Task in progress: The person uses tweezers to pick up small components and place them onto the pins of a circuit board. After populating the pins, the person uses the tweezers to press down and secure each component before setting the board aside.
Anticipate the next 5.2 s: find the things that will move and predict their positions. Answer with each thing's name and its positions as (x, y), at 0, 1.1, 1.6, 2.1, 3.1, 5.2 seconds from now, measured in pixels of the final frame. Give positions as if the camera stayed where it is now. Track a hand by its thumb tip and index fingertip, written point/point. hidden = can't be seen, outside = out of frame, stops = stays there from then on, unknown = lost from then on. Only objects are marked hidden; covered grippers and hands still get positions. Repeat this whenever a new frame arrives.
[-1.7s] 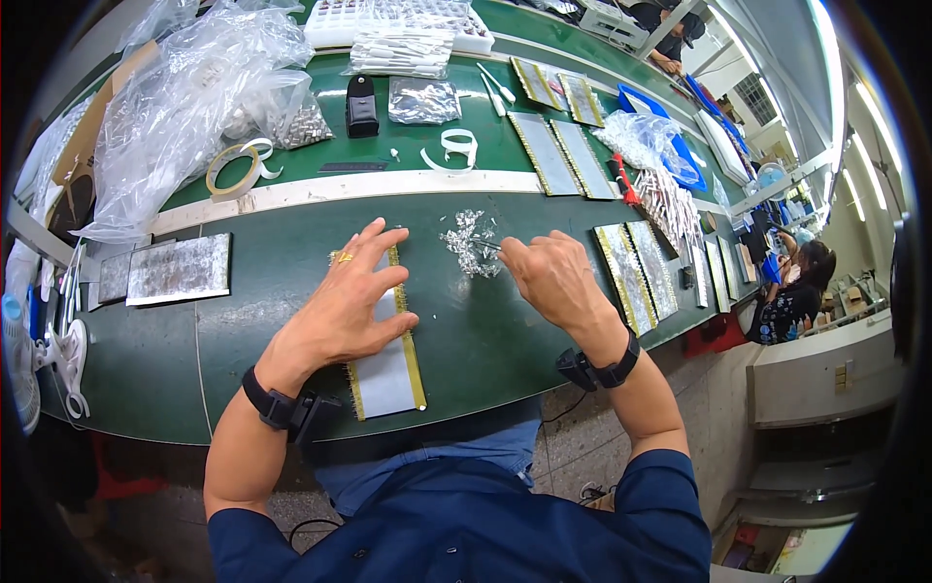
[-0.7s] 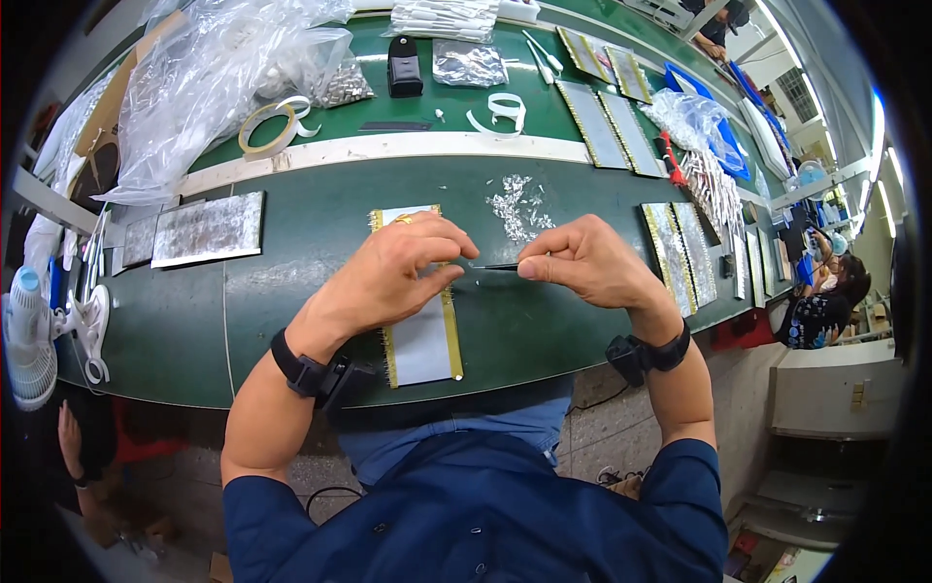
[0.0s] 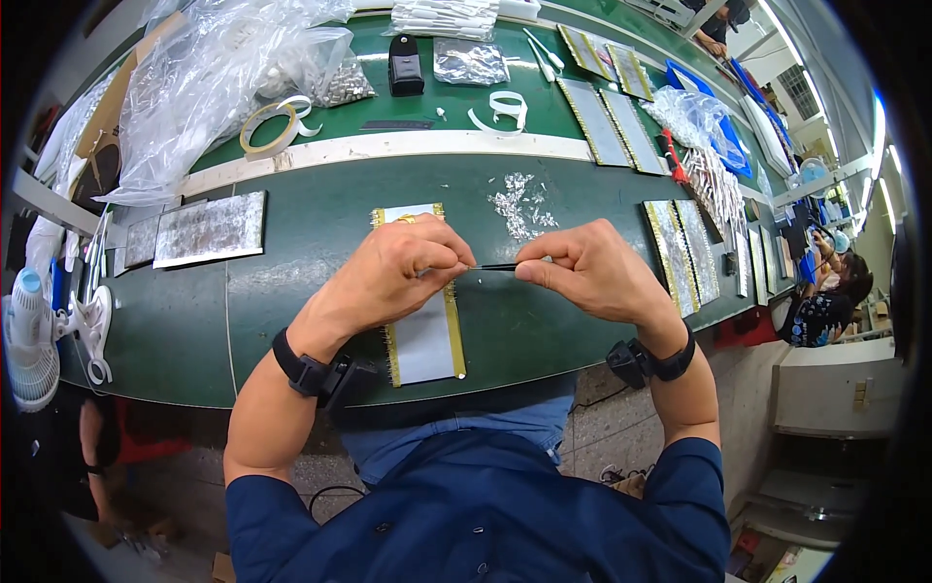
black tweezers: (502, 267) (491, 295) (482, 301) (481, 301) (550, 218) (547, 186)
tiny silver component: (478, 267) (462, 300) (460, 305) (460, 302) hidden hidden
left hand: (459, 273)/(455, 274) (446, 273)/(445, 264) (441, 286)/(443, 264) (447, 298)/(445, 266) stops
right hand: (520, 274)/(523, 267) (513, 304)/(517, 294) (505, 310)/(513, 299) (505, 308)/(514, 299) (560, 228)/(568, 227) (561, 189)/(563, 191)

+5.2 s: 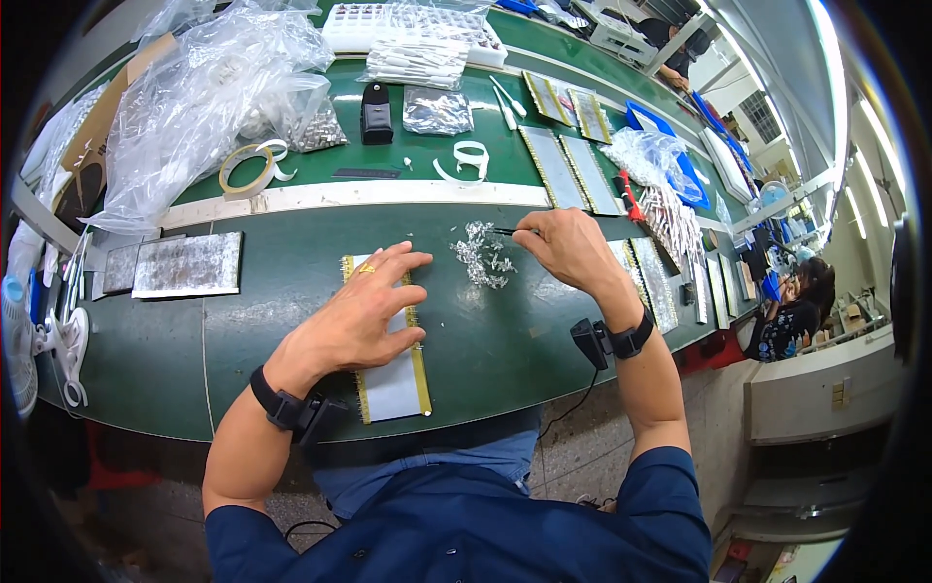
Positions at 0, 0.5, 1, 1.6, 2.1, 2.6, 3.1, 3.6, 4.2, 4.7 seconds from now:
black tweezers: (505, 232) (502, 240) (504, 239) (499, 245) (452, 338) (447, 350) (446, 349) (450, 345) (505, 236) (498, 239)
right hand: (518, 235)/(521, 236) (513, 244)/(518, 246) (514, 244)/(519, 246) (510, 253)/(517, 250) (483, 346)/(478, 336) (486, 363)/(480, 350) (476, 361)/(471, 350) (475, 356)/(480, 348) (515, 244)/(520, 248) (508, 246)/(515, 250)

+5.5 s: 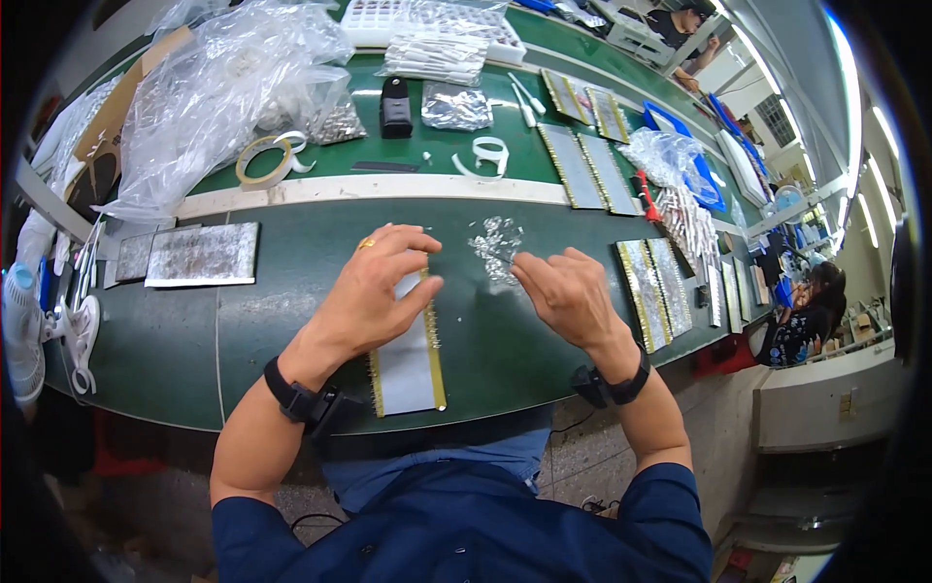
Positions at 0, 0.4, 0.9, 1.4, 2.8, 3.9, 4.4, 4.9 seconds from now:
black tweezers: (508, 264) (470, 286) (470, 286) (469, 286) hidden (532, 242) (524, 237) (524, 236)
left hand: (435, 297)/(426, 277) (438, 282)/(434, 273) (435, 280)/(434, 276) (435, 280)/(436, 279) (428, 339)/(429, 302) (435, 341)/(420, 308) (434, 340)/(420, 308) (433, 334)/(432, 299)
right hand: (518, 272)/(521, 263) (492, 302)/(489, 287) stops

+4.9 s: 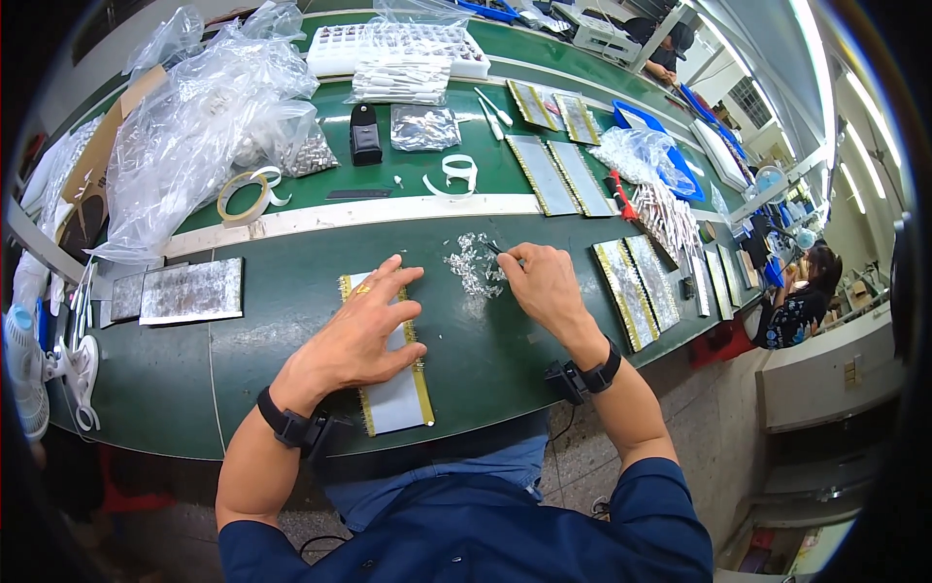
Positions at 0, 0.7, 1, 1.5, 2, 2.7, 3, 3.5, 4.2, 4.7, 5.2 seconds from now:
black tweezers: (498, 249) (451, 293) (440, 303) (441, 302) (444, 305) (451, 367) (447, 369) (462, 342) (483, 305) (503, 244) (498, 251)
tiny silver component: hidden (428, 285) (421, 297) (420, 295) (424, 300) (428, 371) (423, 371) hidden hidden hidden hidden
left hand: (416, 354)/(412, 320) (411, 296)/(403, 290) (409, 298)/(410, 292) (406, 297)/(411, 292) (408, 302)/(413, 295) (405, 354)/(416, 311) (405, 361)/(413, 322) (414, 368)/(424, 325) (418, 373)/(414, 336) (423, 364)/(402, 334) (416, 325)/(402, 313)
right hand: (502, 255)/(508, 258) (471, 307)/(474, 295) (460, 320)/(461, 307) (463, 321)/(464, 308) (466, 324)/(468, 314) (476, 374)/(479, 367) (474, 375)/(477, 368) unknown

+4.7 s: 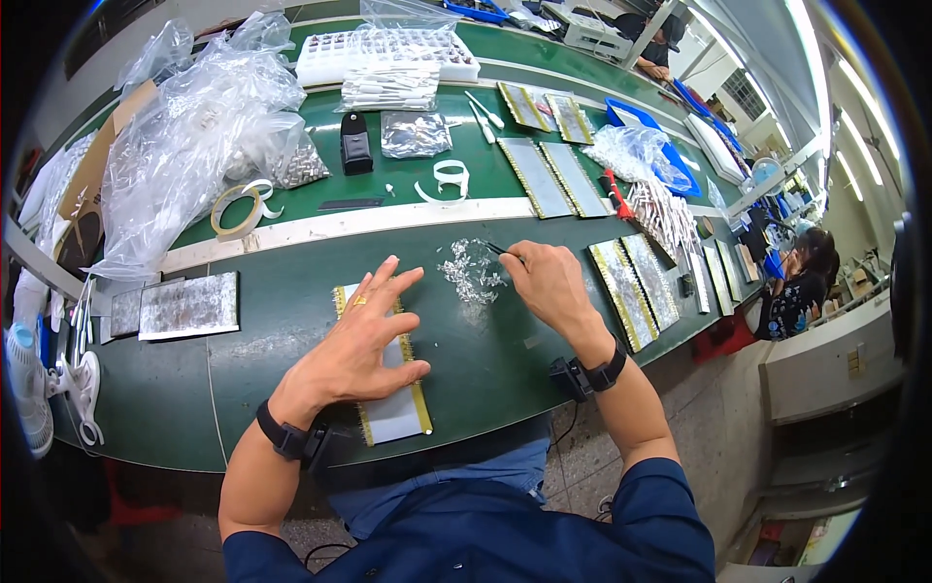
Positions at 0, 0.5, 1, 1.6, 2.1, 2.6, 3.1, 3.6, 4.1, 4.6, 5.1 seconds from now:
black tweezers: (498, 249) (493, 256) (441, 320) (444, 321) (520, 352) (517, 358) (517, 356) (486, 359) (448, 380) stops
tiny silver component: hidden hidden (420, 319) (424, 321) (493, 352) (493, 352) (496, 348) (459, 352) (425, 381) (422, 386) hidden
left hand: (421, 372)/(399, 343) (412, 334)/(398, 323) (411, 310)/(413, 306) (414, 323)/(416, 324) (402, 312)/(402, 312) (398, 311)/(399, 313) (398, 311)/(399, 313) (422, 345)/(420, 334) (403, 369)/(403, 326) unknown
right hand: (505, 257)/(511, 259) (502, 267)/(507, 266) (472, 331)/(465, 312) (472, 337)/(468, 321) (528, 366)/(532, 358) (528, 369)/(533, 361) (531, 368)/(536, 362) (505, 371)/(509, 362) (476, 388)/(474, 376) stops

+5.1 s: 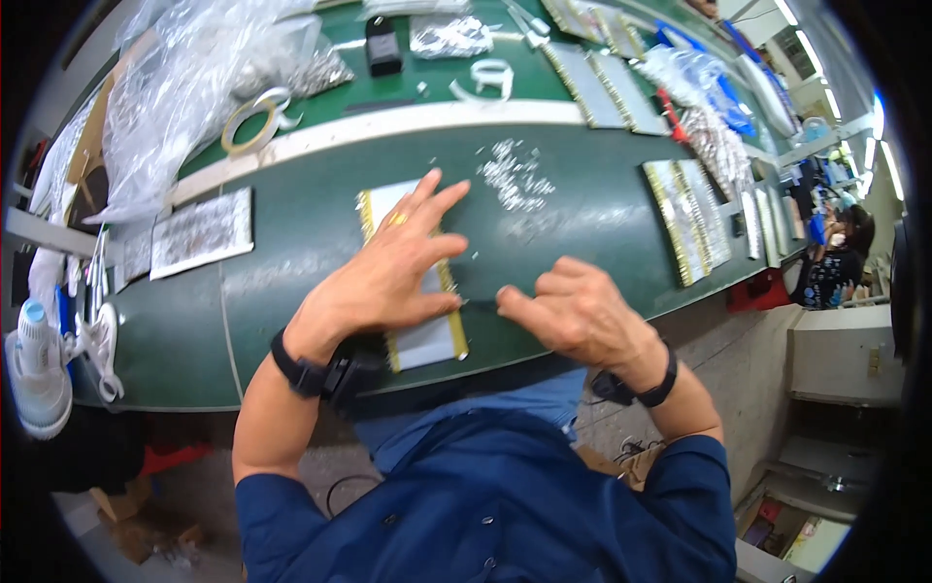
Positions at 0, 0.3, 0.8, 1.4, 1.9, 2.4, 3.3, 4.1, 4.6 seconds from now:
black tweezers: (482, 302) (487, 301) (551, 183) (548, 175) (548, 177) (535, 179) (544, 184) (496, 223) (485, 228)
left hand: (448, 303)/(449, 257) (443, 314)/(441, 267) (450, 305)/(433, 262) (451, 287)/(430, 256) (449, 264)/(427, 244) (448, 260)/(426, 242) (447, 260)/(426, 242) (452, 232)/(448, 218) (444, 231)/(449, 223)
right hand: (514, 313)/(512, 298) (516, 309)/(517, 290) (560, 195)/(568, 194) (561, 184)/(570, 184) (562, 185)/(568, 182) (550, 187)/(555, 183) (559, 192)/(565, 192) (522, 237)/(521, 223) (511, 247)/(509, 229)

